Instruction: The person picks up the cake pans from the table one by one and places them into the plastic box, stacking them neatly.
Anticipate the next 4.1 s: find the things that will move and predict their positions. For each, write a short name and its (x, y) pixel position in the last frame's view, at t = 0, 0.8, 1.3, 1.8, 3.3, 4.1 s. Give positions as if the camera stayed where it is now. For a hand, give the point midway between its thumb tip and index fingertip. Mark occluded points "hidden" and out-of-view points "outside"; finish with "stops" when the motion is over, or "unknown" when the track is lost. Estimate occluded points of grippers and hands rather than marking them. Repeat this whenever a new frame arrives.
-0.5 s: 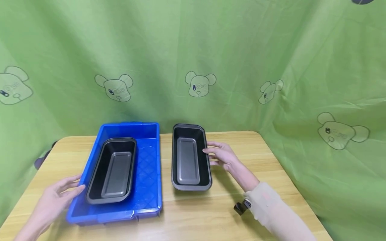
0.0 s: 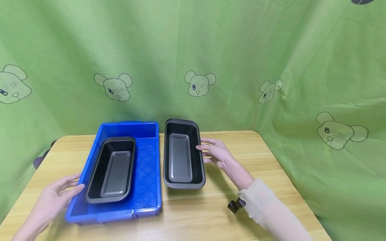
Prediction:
dark gray rectangular cake pan: (184, 154) (165, 152) (149, 155) (135, 159) (112, 166) (111, 169)
right hand: (206, 143) (190, 141) (175, 143) (162, 145) (141, 151) (140, 153)

